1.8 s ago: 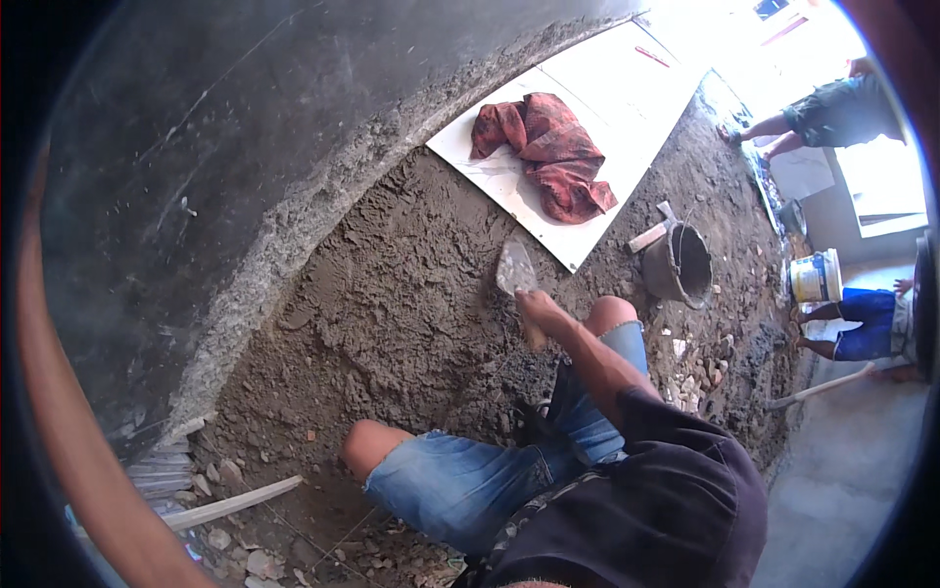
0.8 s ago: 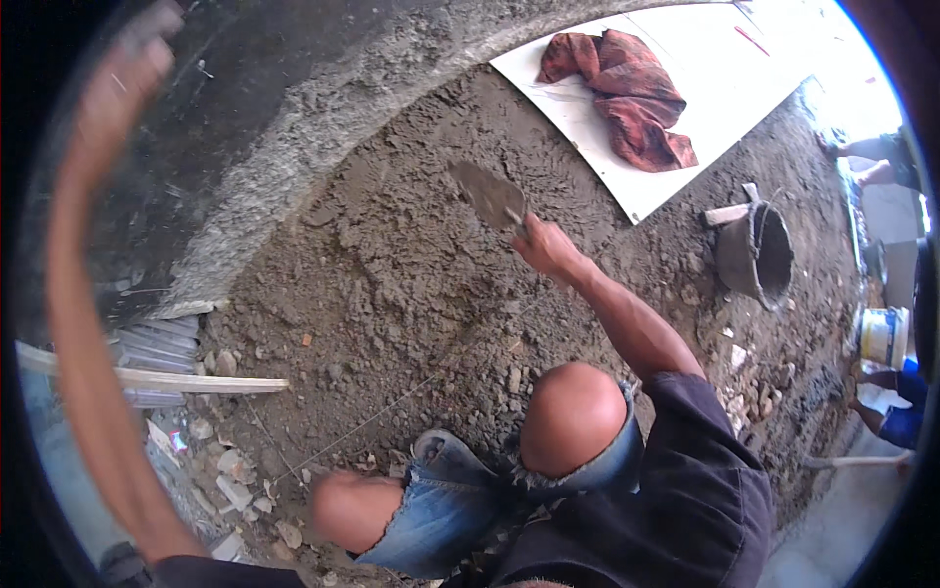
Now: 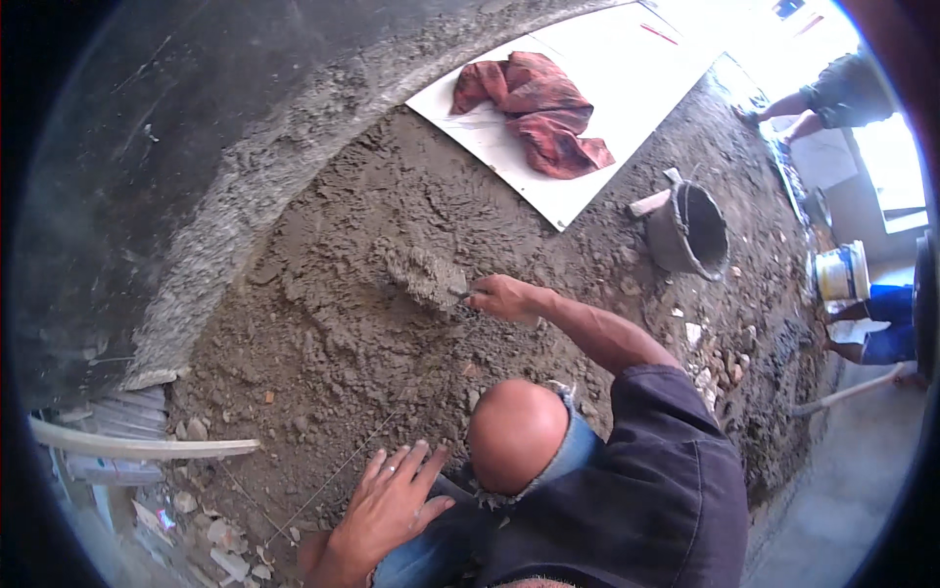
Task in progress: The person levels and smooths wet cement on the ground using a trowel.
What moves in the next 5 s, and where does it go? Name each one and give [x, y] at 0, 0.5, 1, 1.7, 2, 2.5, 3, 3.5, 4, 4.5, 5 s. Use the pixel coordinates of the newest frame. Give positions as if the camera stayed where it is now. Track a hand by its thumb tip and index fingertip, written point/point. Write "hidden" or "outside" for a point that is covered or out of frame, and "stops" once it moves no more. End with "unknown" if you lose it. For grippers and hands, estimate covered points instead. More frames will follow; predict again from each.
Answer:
metal trowel with wooden handle: [435, 281] [551, 200] [559, 261] [524, 237] [499, 258] [449, 232] [419, 331] [431, 386] [428, 391] [437, 364] [479, 318]
right hand: [478, 299]/[480, 297] [569, 245]/[576, 238] [574, 279]/[581, 290] [530, 270]/[531, 273] [530, 307]/[536, 295] [487, 252]/[495, 246] [464, 334]/[468, 326] [480, 382]/[477, 372] [487, 391]/[486, 381] [485, 402]/[488, 397] [515, 349]/[517, 349]

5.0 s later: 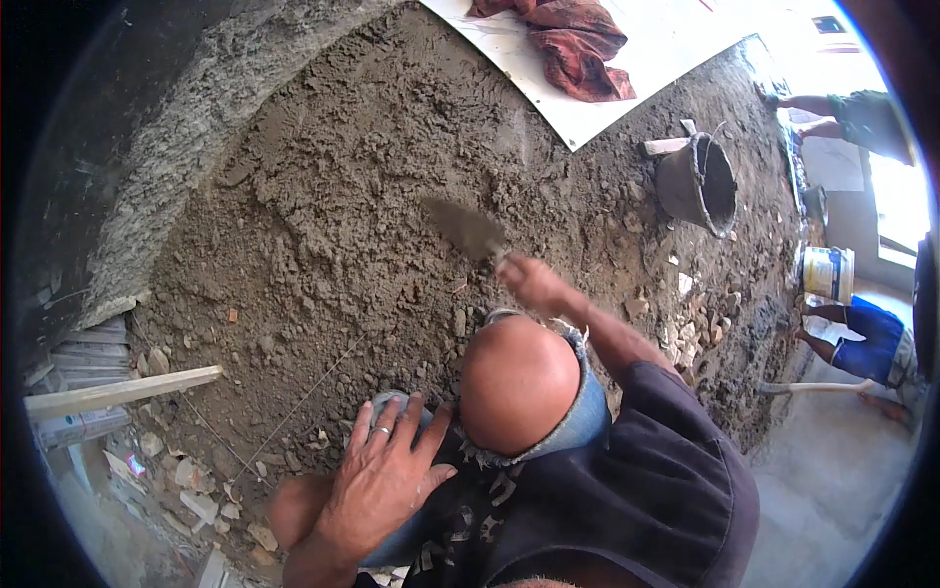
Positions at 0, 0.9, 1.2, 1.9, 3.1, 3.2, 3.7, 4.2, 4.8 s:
metal trowel with wooden handle: [468, 231] [511, 273] [536, 191] [536, 210] [431, 148] [398, 208] [384, 235] [354, 198] [373, 2]
left hand: [454, 472]/[445, 412] [455, 459]/[446, 398] [452, 451]/[441, 392] [453, 453]/[443, 392] [457, 458]/[444, 399] [460, 456]/[446, 396] [453, 460]/[437, 401] [455, 458]/[437, 397] [466, 452]/[453, 394]
right hand: [507, 268]/[507, 269] [555, 270]/[556, 256] [579, 196]/[579, 186] [535, 246]/[516, 261] [471, 170]/[484, 163] [452, 212]/[460, 200] [427, 203]/[433, 191] [407, 174]/[414, 157] [408, 85]/[419, 69]

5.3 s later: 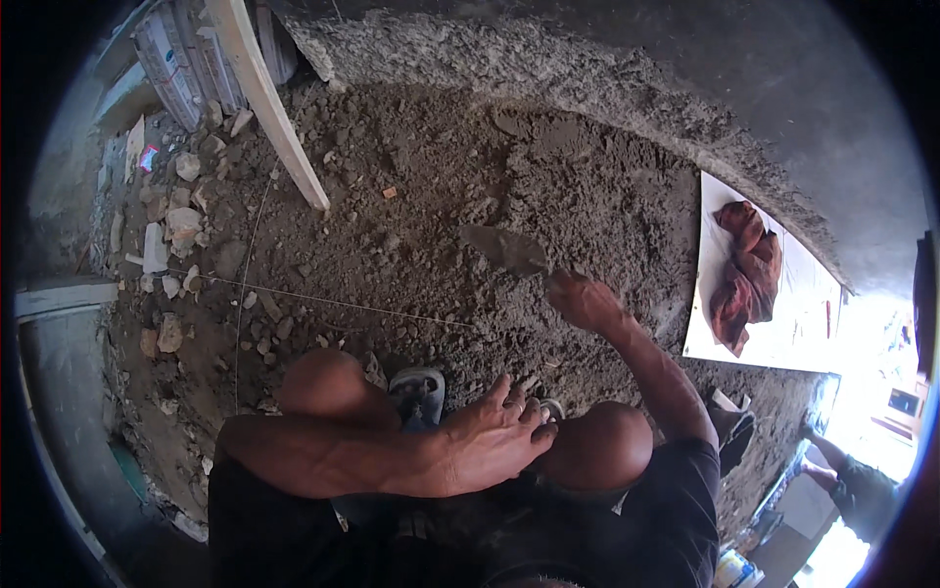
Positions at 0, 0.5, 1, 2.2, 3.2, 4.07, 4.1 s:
metal trowel with wooden handle: [510, 250] [484, 310] [526, 280] [549, 205] [503, 311] [566, 197] [560, 202]
left hand: [519, 467]/[550, 421] [506, 475]/[542, 430] [501, 475]/[539, 431] [509, 470]/[544, 424] [500, 470]/[531, 442] [497, 485]/[534, 446] [497, 485]/[533, 446]
right hand: [553, 297]/[553, 279] [524, 357]/[519, 352] [574, 277]/[574, 272] [592, 238]/[593, 224] [553, 320]/[551, 307] [603, 242]/[608, 236] [601, 243]/[603, 237]

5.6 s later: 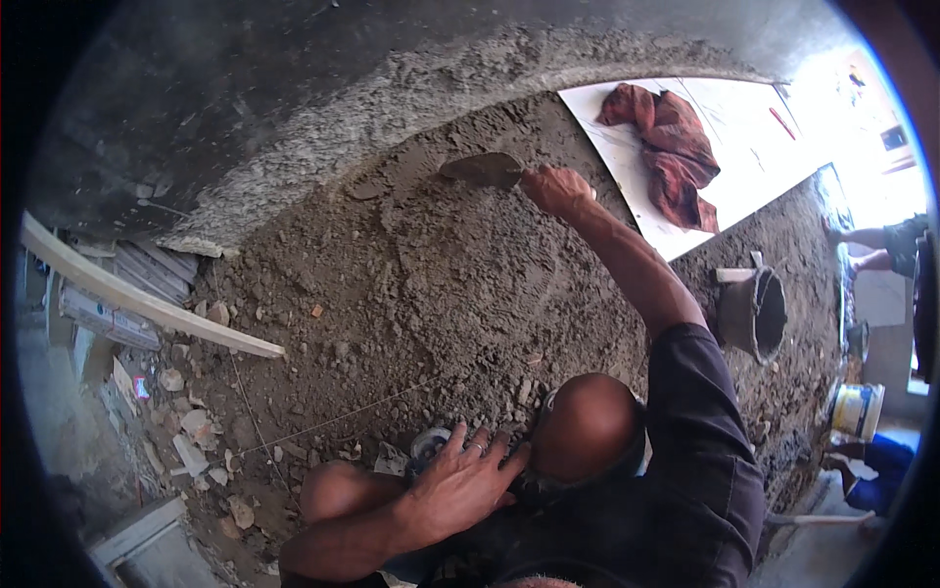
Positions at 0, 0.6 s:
metal trowel with wooden handle: [486, 171] [433, 241]
right hand: [529, 191]/[523, 187] [484, 212]/[490, 206]

